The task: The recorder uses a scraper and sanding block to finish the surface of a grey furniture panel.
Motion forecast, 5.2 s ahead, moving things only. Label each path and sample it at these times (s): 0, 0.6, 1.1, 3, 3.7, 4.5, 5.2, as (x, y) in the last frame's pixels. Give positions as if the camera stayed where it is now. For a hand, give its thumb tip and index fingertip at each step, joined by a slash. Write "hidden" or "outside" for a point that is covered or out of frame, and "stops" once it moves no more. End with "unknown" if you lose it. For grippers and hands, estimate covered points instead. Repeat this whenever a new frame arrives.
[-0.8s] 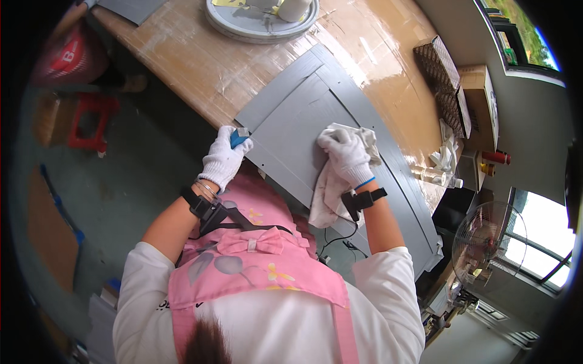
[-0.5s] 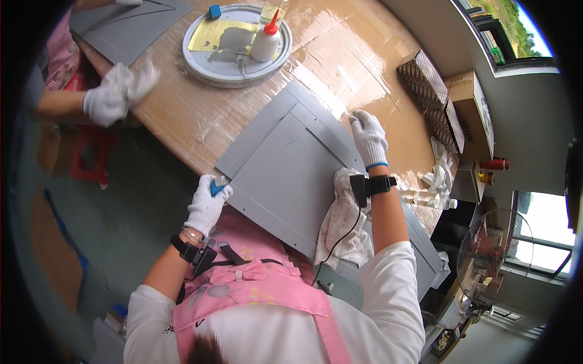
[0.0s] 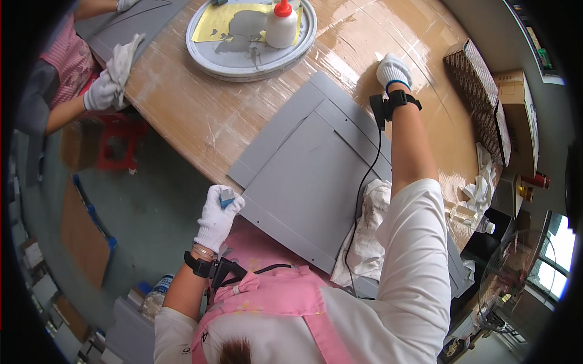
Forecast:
blue-handled scraper: (226, 197) (230, 192) (241, 181) stops
small sandpaper piece: (380, 59) (383, 112) (332, 147) (320, 149) (315, 152) (304, 164) (308, 173)
left hand: (239, 200)/(229, 192) (241, 195)/(234, 187) (249, 190)/(239, 177) stops
right hand: (382, 64)/(386, 65) (386, 110)/(375, 114) (332, 156)/(337, 147) (320, 161)/(323, 149) (316, 165)/(317, 153) (308, 174)/(309, 160) (307, 184)/(308, 178)

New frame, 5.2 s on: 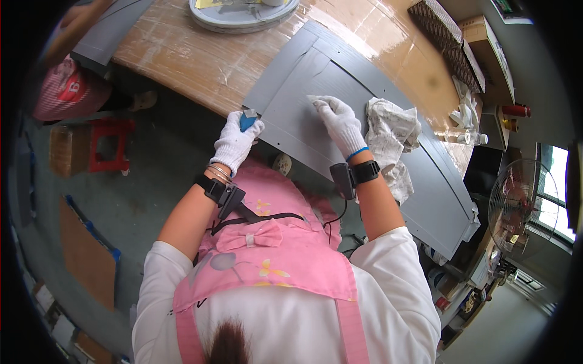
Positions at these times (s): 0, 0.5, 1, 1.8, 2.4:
white cloth rag: (392, 144) (392, 144) (392, 144) (392, 144) (349, 146)
blue-handled scraper: (248, 119) (194, 143) (178, 156) (191, 153) (247, 126)
small sandpaper piece: (313, 100) (291, 112) (292, 136) (380, 46) hidden
left hand: (260, 124)/(250, 116) (209, 142)/(200, 137) (191, 153)/(185, 152) (205, 149)/(196, 149) (258, 125)/(245, 125)
right hand: (316, 104)/(314, 104) (306, 109)/(306, 106) (298, 129)/(291, 130) (395, 49)/(394, 49) (364, 103)/(371, 93)

